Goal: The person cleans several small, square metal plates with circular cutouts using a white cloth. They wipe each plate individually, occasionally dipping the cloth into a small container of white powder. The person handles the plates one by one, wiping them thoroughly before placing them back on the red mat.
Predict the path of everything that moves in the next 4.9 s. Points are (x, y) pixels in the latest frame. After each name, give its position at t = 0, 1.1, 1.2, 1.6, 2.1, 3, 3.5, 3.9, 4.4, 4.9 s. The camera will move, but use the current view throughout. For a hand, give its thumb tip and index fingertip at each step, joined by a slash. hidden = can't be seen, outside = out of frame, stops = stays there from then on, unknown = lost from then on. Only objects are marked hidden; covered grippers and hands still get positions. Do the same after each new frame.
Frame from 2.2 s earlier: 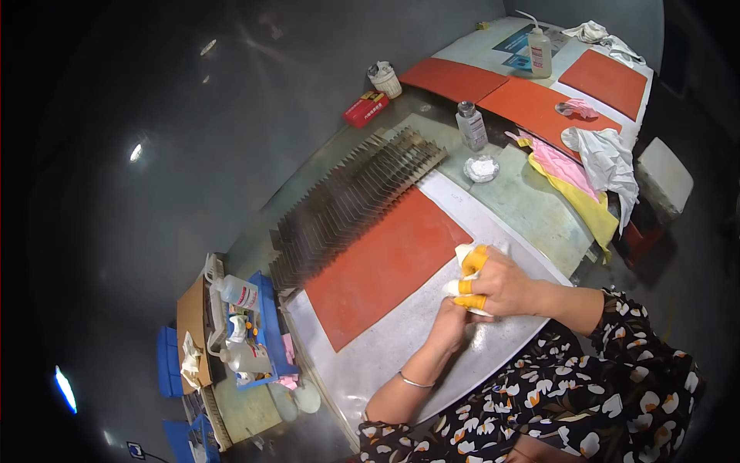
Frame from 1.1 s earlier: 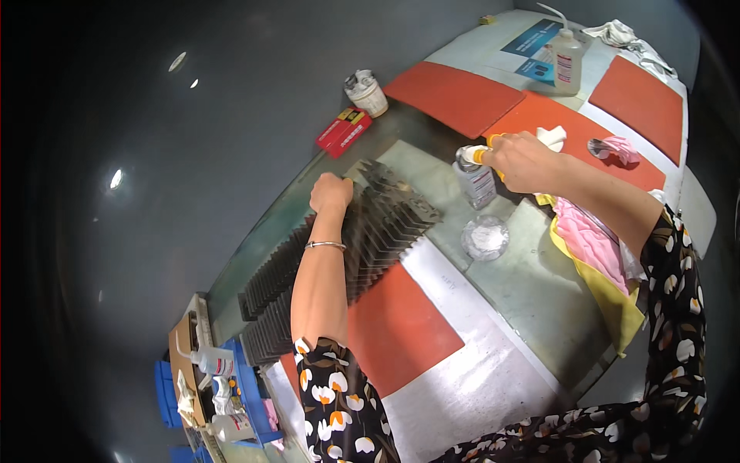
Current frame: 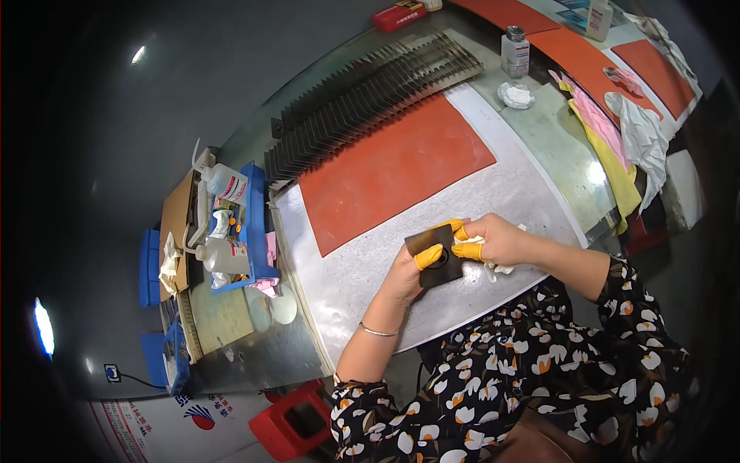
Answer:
white wiping cloth: (491, 257) (444, 252) (461, 247) (488, 225) (499, 199) (491, 203) (524, 214) (523, 237) (505, 213) (512, 202)
square metal plate with cutouts: (435, 257) (431, 269) (437, 267) (382, 253) (382, 180) stops
square metal plate with cutouts: hidden hidden hidden hidden hidden (388, 51) (470, 193) (478, 225) (489, 234) (439, 215)
left hand: (441, 248)/(459, 223) (462, 272)/(465, 261) (460, 274)/(464, 265) (381, 237)/(393, 223) (316, 192)/(294, 190) (382, 33)/(370, 35) (445, 173)/(445, 182) (489, 217)/(499, 201) (497, 240)/(503, 231) (414, 197)/(449, 192)
right hand: (455, 253)/(452, 248) (476, 258)/(465, 252) (489, 255)/(480, 249) (509, 232)/(488, 226) (516, 210)/(499, 205) (505, 214)/(495, 210) (496, 196)/(489, 207) (496, 227)/(489, 228) (531, 219)/(516, 216) (532, 212)/(504, 203)

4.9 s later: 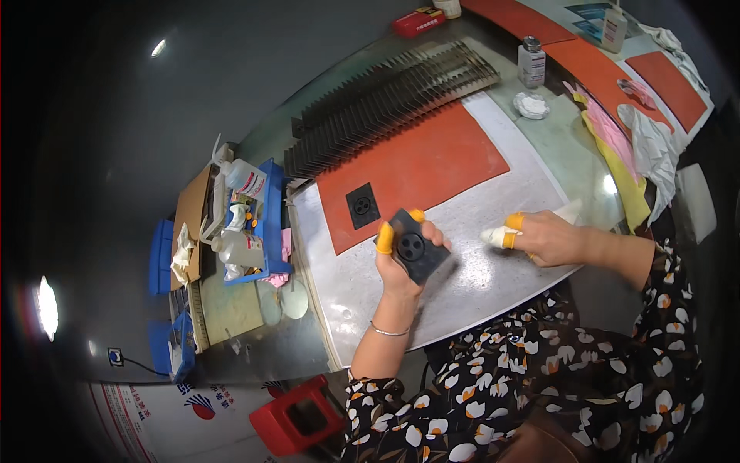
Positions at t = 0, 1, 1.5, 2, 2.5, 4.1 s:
white wiping cloth: (497, 236) (494, 229) (500, 237) (505, 220) (573, 71) (452, 253)
square metal plate with cutouts: (413, 247) (404, 188) (404, 186) stops
square metal plate with cutouts: hidden hidden hidden (426, 36) (456, 209) (462, 268)
left hand: (389, 225)/(426, 222) (392, 167)/(383, 179) (409, 49)/(401, 51) (408, 28)/(405, 35) (430, 192)/(451, 190) (475, 268)/(479, 254)
right hand: (519, 248)/(487, 237) (512, 245)/(484, 226) (511, 256)/(496, 240) (511, 234)/(498, 222) (575, 90)/(568, 75) (489, 252)/(471, 256)

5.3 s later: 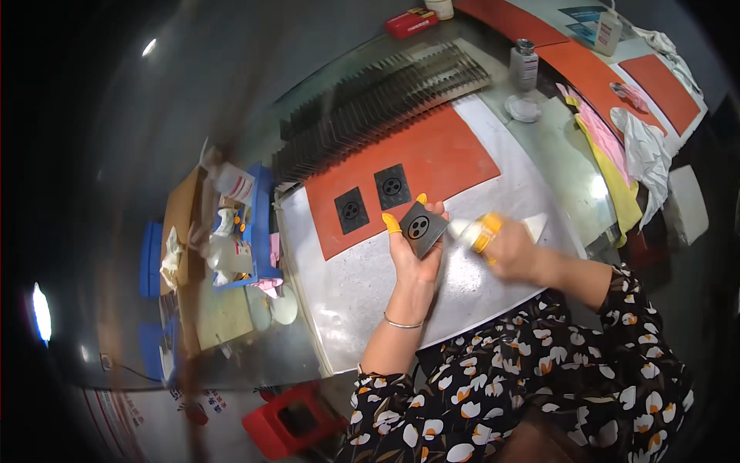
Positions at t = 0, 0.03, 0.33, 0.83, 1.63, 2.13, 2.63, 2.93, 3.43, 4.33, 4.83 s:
white wiping cloth: (465, 231) (460, 242) (506, 193) (507, 197) (521, 196) (515, 265) (567, 56) (542, 43) (493, 228) (472, 238) (453, 246)
square metal plate with cutouts: (421, 228) (427, 226) (427, 176) (442, 170) stops
square metal plate with cutouts: hidden hidden hidden hidden (446, 96) (473, 254) (448, 252) (438, 248) (452, 259) (446, 273) (418, 234)
left hand: (381, 213)/(421, 199) (387, 210)/(427, 197) (407, 157)/(426, 160) (406, 112)/(397, 106) (423, 100)/(418, 105) (470, 263)/(469, 227) (460, 260)/(460, 233) (453, 249)/(454, 225) (473, 264)/(478, 250) (452, 261)/(468, 255) (373, 217)/(417, 206)
right hand: (481, 241)/(458, 218) (476, 247)/(453, 226) (508, 212)/(499, 191) (513, 224)/(495, 196) (511, 204)/(504, 195) (491, 250)/(483, 248) (567, 84)/(555, 70) (556, 57)/(548, 47) (524, 230)/(495, 228) (504, 244)/(477, 242) (468, 268)/(443, 248)

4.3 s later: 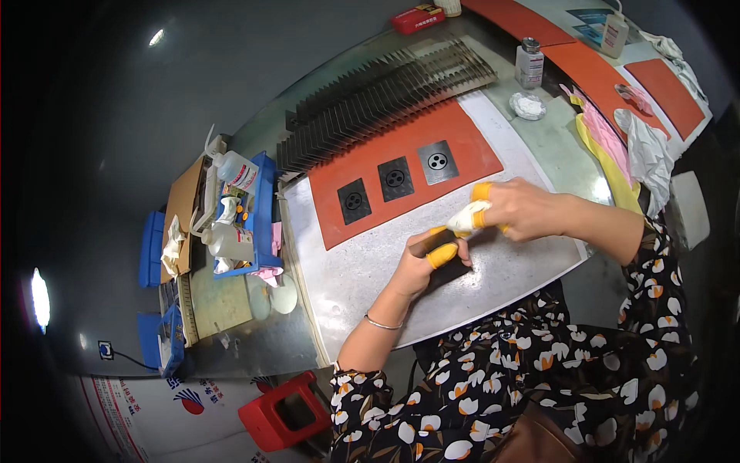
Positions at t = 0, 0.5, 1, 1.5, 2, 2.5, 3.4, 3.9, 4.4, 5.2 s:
white wiping cloth: (467, 218) (448, 228) (490, 257) (520, 167) (523, 191) (518, 244) hidden hidden (291, 312) (291, 312)
square metal plate with cutouts: (442, 255) (415, 217) (339, 226) (350, 259) (350, 259) (350, 259) (350, 259) (350, 259) (352, 254) (349, 252)
red rubber mat: (402, 168) (402, 168) (402, 168) (407, 171) (411, 184) (423, 193) stops
small pink cloth: (637, 98) (637, 98) (637, 98) (637, 98) (637, 98) (637, 98) (637, 98) (633, 94) (597, 138) (452, 271)
left hand: (448, 242)/(463, 236) (370, 202)/(413, 190) (310, 206)/(344, 201) (309, 214)/(304, 211) (319, 238)/(314, 231) (360, 291)/(343, 240) (296, 314)/(278, 300) (313, 275)/(292, 266) (377, 273)/(354, 256) (432, 252)/(466, 265)
right hand: (499, 225)/(472, 223) (463, 252)/(439, 231) (494, 262)/(474, 247) (519, 165)/(511, 145) (528, 186)/(515, 163) (512, 235)/(501, 222) (541, 205)/(538, 198) (630, 101)/(629, 91) (634, 85)/(630, 81) (450, 284)/(448, 257)

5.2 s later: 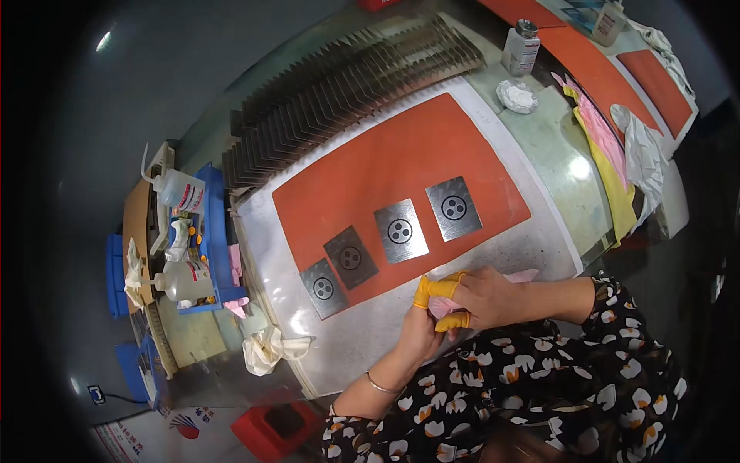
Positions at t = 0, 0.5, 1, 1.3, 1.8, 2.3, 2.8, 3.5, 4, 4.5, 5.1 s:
small pink cloth: (444, 306) (599, 139) (522, 28) (567, 61) (572, 95) (534, 155) (477, 217) (466, 227) (450, 220) (433, 214) (434, 194)
left hand: (417, 279)/(456, 287) (437, 285)/(417, 248) (453, 258)/(425, 190) (451, 251)/(425, 199) (449, 295)/(439, 267) (462, 292)/(440, 256) (463, 289)/(442, 256) (459, 287)/(441, 257) (464, 287)/(442, 254) stops
right hand: (442, 317)/(437, 287) (555, 82)/(554, 85) (524, 31)/(519, 25) (535, 51)/(536, 40) (535, 96)/(532, 88) (528, 156)/(527, 149) (472, 230)/(477, 222) (465, 238)/(463, 233) (459, 232)/(454, 226) (449, 225)/(448, 221) (447, 206)/(445, 203)

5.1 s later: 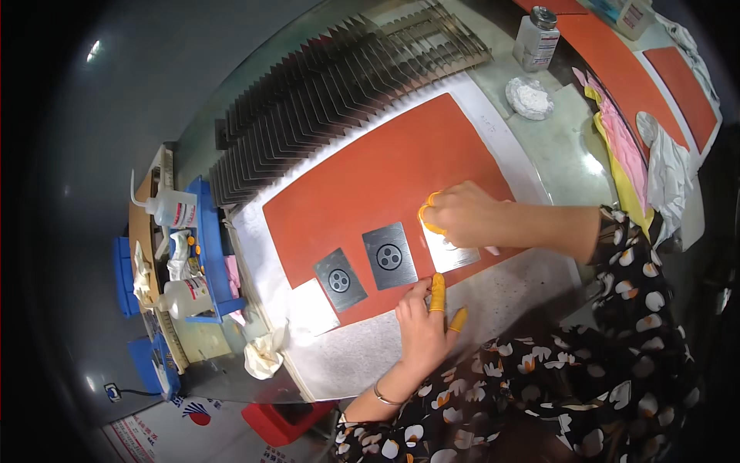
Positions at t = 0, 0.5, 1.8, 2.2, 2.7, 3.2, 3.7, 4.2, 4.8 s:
small pink cloth: (430, 216) (425, 205) (532, 200) (539, 212) (546, 211) (515, 238) (464, 225) (424, 218) (507, 218)
left hand: (458, 313)/(436, 279) (456, 310)/(436, 278) (451, 306)/(434, 279) (454, 305)/(435, 278) (451, 304)/(435, 276) (449, 303)/(432, 279) (455, 304)/(435, 278) (454, 303)/(436, 278) (445, 301)/(432, 281)
right hand: (446, 224)/(444, 219) (447, 215)/(438, 210) (473, 230)/(473, 226) (474, 240)/(475, 232) (476, 252)/(480, 241) (452, 265)/(448, 260) (465, 232)/(462, 227) (436, 228)/(432, 222) (440, 241)/(437, 236)

